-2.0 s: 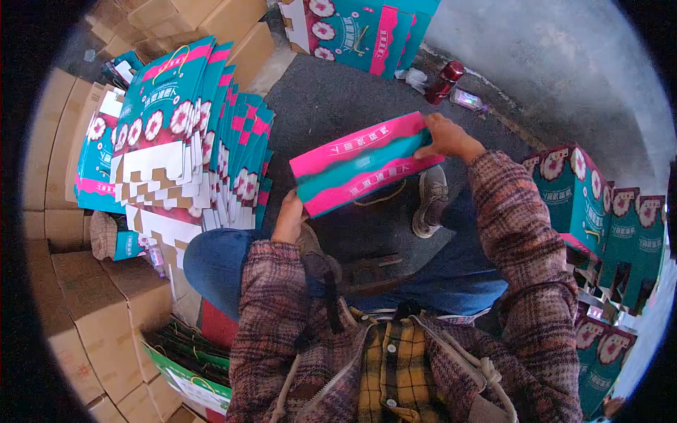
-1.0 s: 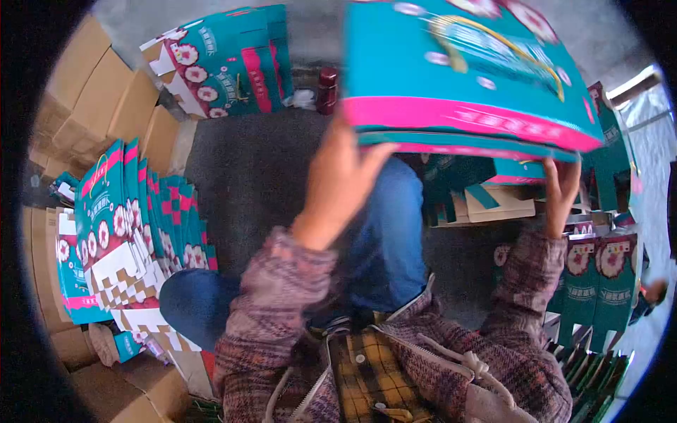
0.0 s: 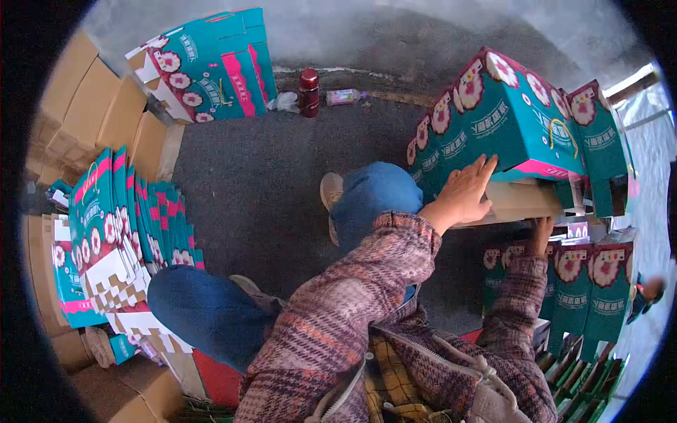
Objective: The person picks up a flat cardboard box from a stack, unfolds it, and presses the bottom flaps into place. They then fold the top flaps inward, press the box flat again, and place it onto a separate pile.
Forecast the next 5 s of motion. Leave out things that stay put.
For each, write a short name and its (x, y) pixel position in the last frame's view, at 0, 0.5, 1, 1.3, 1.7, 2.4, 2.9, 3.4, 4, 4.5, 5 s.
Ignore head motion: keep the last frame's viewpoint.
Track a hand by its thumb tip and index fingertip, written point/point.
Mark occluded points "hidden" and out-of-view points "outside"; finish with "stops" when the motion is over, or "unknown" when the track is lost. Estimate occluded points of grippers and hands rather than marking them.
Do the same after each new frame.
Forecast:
teal and pink cardboard gift box: (520, 125) (506, 122) stops
teal and pink cardboard gift box: (95, 227) (95, 227) (95, 227) (95, 227) (95, 227) (93, 232) (93, 243) (165, 173) (225, 196) (249, 192) (257, 164)
left hand: (488, 199)/(491, 152) (423, 223)/(420, 207) (119, 240)/(122, 223) (113, 250)/(114, 245) (115, 254)/(116, 247) (92, 261)/(101, 246) (94, 280)/(96, 272) (86, 261)/(86, 251) (133, 203)/(118, 190) (218, 216)/(177, 181) (199, 241)/(190, 208)
right hand: (545, 205)/(545, 198) (386, 273)/(361, 265) (343, 233)/(350, 195) (284, 232)/(262, 217) (278, 233)/(260, 218) (276, 231)/(261, 217) (280, 233)/(266, 219) (306, 237)/(287, 224) (224, 182)/(243, 182) (195, 153)/(206, 165) (258, 108)/(270, 114)

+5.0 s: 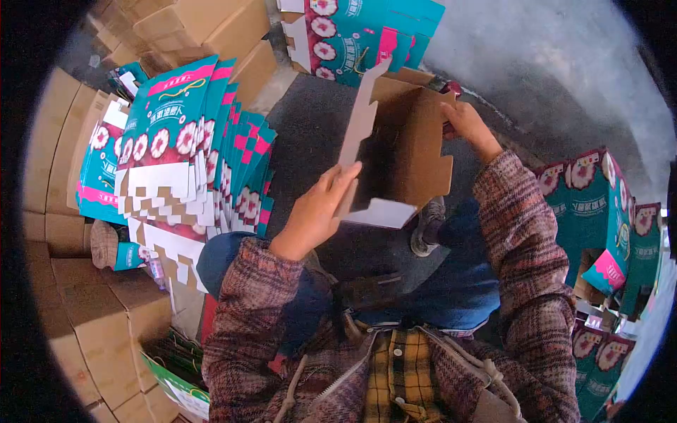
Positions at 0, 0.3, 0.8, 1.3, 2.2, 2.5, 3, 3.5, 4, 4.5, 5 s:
teal and pink cardboard gift box: (397, 148) (397, 159) (399, 161) (392, 168) (402, 156) (382, 163) (369, 162) (366, 162) (360, 168) (370, 193) (358, 147)
left hand: (340, 201)/(353, 162) (354, 222)/(371, 176) (367, 236)/(378, 189) (375, 256)/(374, 219) (421, 218)/(416, 195) (368, 231)/(369, 211) (348, 211)/(337, 184) (355, 217)/(345, 191) (268, 184)/(277, 183) (283, 196)/(297, 192) (264, 189)/(277, 184)
right hand: (439, 103)/(441, 112) (437, 103)/(442, 87) (439, 77)/(436, 71) (416, 114)/(420, 115) (415, 123)/(421, 113) (414, 127)/(427, 120) (401, 170)/(395, 135) (402, 171)/(392, 157) (429, 105)/(425, 112) (433, 113)/(423, 130) (440, 137)/(429, 128)

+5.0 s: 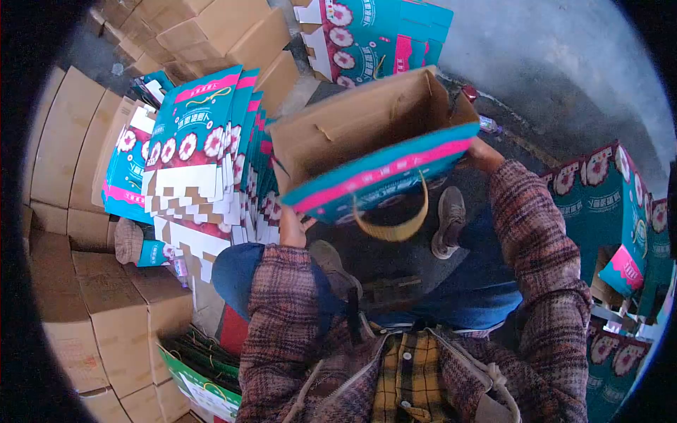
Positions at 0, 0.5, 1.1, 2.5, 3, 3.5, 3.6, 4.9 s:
teal and pink cardboard gift box: (376, 148) (389, 193) (389, 195) (389, 200) (394, 196) (520, 127) (581, 144) (657, 247)
left hand: (288, 188)/(301, 184) (322, 193)/(322, 190) (339, 206)/(334, 205) (342, 211)/(330, 201) (353, 216)/(349, 215) (424, 183)/(415, 162) (498, 192)/(490, 164) (544, 262)/(552, 238)
right hand: (453, 137)/(443, 129) (438, 144)/(439, 147) (428, 139)/(434, 151) (435, 195)/(438, 166) (433, 180)/(444, 167) (582, 198)/(625, 176) (621, 233)/(650, 228) (507, 307)/(511, 297)

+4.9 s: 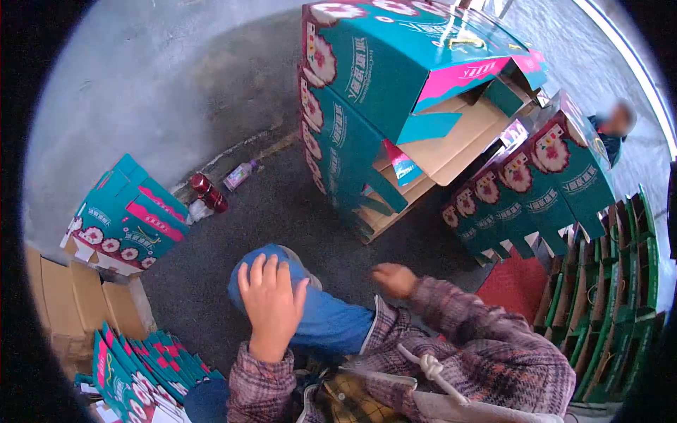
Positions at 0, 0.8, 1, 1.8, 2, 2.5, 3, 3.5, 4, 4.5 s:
teal and pink cardboard gift box: (354, 137) (352, 129) (353, 129) (415, 104) (428, 98) (423, 90) stops
teal and pink cardboard gift box: (423, 74) (412, 76) (414, 76) (456, 65) (456, 62) (445, 52) stops
teal and pink cardboard gift box: (118, 386) (118, 386) (118, 386) (118, 386) (118, 386) (118, 386) (118, 386) (133, 407) (131, 403) (145, 365)
stack of teal gift boxes: (341, 185) (328, 175) (330, 173) (373, 150) (383, 147) stops
left hand: (304, 280)/(284, 261) (283, 278)/(270, 263) (284, 272)/(273, 258) (305, 255)/(294, 244) (308, 250)/(298, 243) (308, 249)/(299, 241) (227, 316)/(207, 299) (165, 415)/(157, 420) (153, 414)/(151, 413) (168, 351)/(165, 353)
right hand: (382, 281)/(374, 273) (314, 186)/(312, 194) (325, 183)/(321, 189) (377, 159)/(369, 166) (388, 149)/(383, 160) (385, 156)/(371, 165) (209, 268)/(206, 261) (212, 324)/(192, 314) (218, 318)/(199, 308) (193, 371)/(190, 360)

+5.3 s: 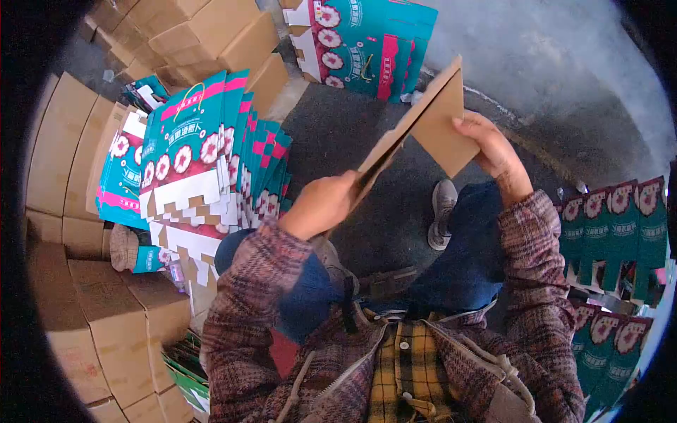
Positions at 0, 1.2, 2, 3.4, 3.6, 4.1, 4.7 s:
teal and pink cardboard gift box: (407, 132) (404, 168) (402, 174) (394, 163) (378, 168) (371, 162) (365, 163)
left hand: (352, 188)/(352, 177) (381, 206)/(359, 178) (396, 242)/(403, 200) (390, 230)/(396, 210) (347, 225)/(349, 214) (360, 205)/(350, 179) (338, 193)/(313, 171)
right hand: (456, 115)/(439, 112) (428, 131)/(426, 138) (429, 109)/(428, 111) (471, 85)/(458, 96) (457, 105)/(435, 122) (424, 179)/(408, 147) (417, 157)/(415, 135)

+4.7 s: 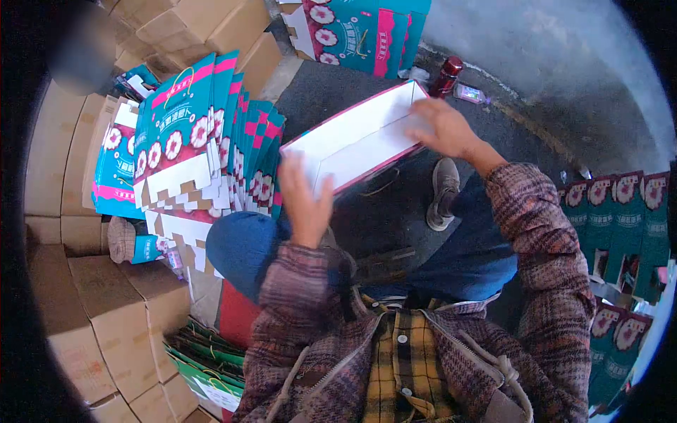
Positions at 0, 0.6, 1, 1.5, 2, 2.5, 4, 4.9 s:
teal and pink cardboard gift box: (358, 140) (378, 181) (354, 118) (377, 160) (380, 159) (382, 164) (383, 163) (517, 167)
left hand: (327, 173)/(300, 150) (296, 166)/(317, 169) (266, 161)/(283, 149) (301, 170)/(308, 167) (337, 166)/(321, 168) (310, 168)/(314, 169) (337, 175)/(326, 177) (489, 181)/(479, 178)
right hand: (413, 134)/(411, 109) (447, 108)/(443, 128) (462, 86)/(445, 102) (445, 122)/(439, 131) (412, 127)/(417, 123) (429, 122)/(433, 119) (425, 149)/(439, 131) (537, 222)/(547, 213)

